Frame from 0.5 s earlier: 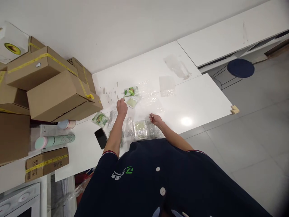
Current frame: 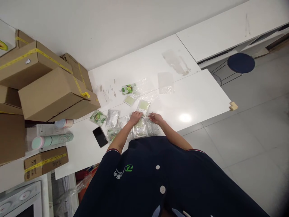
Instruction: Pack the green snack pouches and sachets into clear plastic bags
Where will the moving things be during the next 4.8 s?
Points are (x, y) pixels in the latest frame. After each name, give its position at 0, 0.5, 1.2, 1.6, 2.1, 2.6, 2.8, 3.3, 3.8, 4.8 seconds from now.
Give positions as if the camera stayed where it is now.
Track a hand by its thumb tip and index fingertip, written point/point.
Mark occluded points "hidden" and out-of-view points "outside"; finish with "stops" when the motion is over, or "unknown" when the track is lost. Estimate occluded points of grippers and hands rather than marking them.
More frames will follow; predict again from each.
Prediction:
pale green sachet: (144, 107) (152, 109) (153, 109) (150, 114) (147, 108) (145, 110) (147, 113) (144, 111) (144, 112) hidden
clear plastic bag: (149, 108) (149, 108) (149, 109) (150, 108) (147, 105) (146, 105) (147, 108) (145, 108) (145, 109) (143, 104)
left hand: (139, 116)/(142, 115) (144, 110)/(145, 112) (145, 119)/(146, 111) (146, 117)/(149, 115) (145, 109)/(142, 109) (141, 110)/(139, 108) (141, 119)/(143, 111) (140, 113)/(139, 115) unknown
right hand: (151, 114)/(150, 114) (152, 115)/(151, 115) (152, 114)/(151, 115) (152, 115)/(152, 117) (153, 111)/(151, 110) (152, 111)/(147, 108) (153, 113)/(149, 113) (150, 108)/(147, 106) (150, 111)/(146, 111) (147, 105)/(148, 107)

